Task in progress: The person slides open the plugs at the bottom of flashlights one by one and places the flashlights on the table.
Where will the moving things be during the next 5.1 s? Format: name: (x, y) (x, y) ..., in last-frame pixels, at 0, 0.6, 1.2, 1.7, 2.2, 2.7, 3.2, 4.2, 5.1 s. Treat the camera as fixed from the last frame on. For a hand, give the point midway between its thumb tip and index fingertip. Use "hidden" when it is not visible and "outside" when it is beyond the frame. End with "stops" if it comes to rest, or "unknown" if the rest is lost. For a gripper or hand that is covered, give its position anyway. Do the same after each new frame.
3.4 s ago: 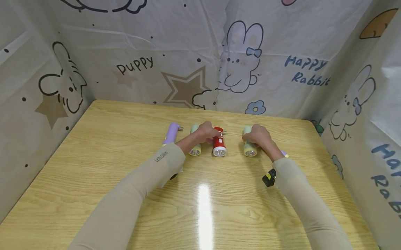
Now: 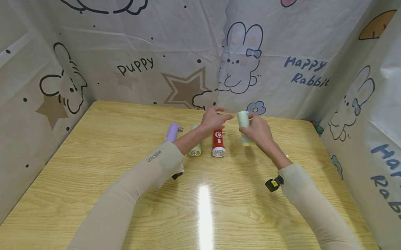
left hand: (224, 113) (227, 113) (231, 113) (232, 112) (234, 111) (234, 110) (230, 107) stops

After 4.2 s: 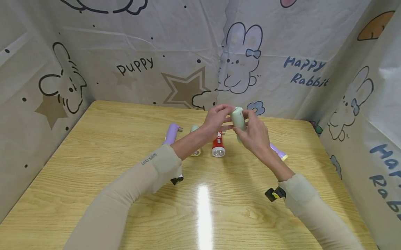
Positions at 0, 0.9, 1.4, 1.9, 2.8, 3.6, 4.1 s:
mint green flashlight: (239, 124) (239, 124) (238, 125) (237, 125) (239, 127) (241, 129) (242, 133)
left hand: (228, 108) (229, 109) (228, 109) (229, 109) (232, 111) (233, 115) (234, 119)

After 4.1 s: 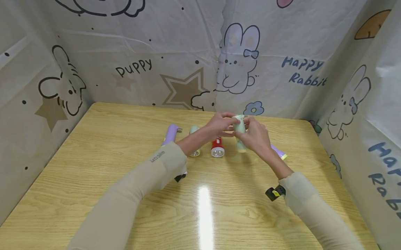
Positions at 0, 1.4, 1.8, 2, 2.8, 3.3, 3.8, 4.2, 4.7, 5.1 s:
mint green flashlight: (241, 133) (242, 138) (242, 139) (242, 139) (241, 141) stops
left hand: (233, 119) (235, 129) (235, 130) (234, 131) (233, 133) stops
right hand: (234, 127) (234, 134) (234, 135) (234, 137) (234, 138) stops

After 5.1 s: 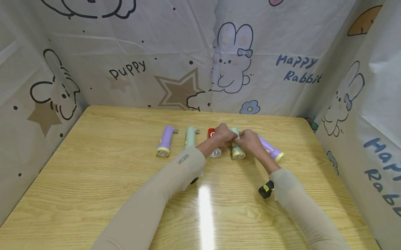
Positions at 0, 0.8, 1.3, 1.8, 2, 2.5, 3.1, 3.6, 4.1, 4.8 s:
right hand: (231, 141) (231, 141) (231, 141) (231, 138) (233, 135) (236, 132) (243, 131) (249, 133) (253, 138) (254, 142)

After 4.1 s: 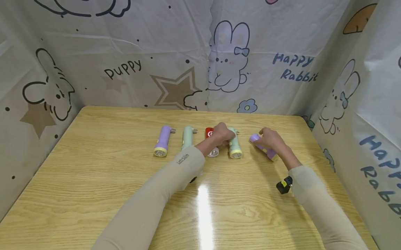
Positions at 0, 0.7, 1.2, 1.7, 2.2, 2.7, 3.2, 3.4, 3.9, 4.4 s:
purple flashlight: (264, 147) (264, 147) (264, 147) (264, 147) (264, 145) (262, 142) (259, 137) (259, 136) (258, 132) (258, 129)
left hand: (224, 135) (225, 134) (225, 135) (225, 134) (224, 134) (223, 129) (225, 122) (225, 118) (229, 114) (232, 112)
right hand: (251, 137) (252, 141) (252, 141) (252, 142) (252, 140) (250, 136) (249, 132) (249, 130) (249, 125) (248, 123)

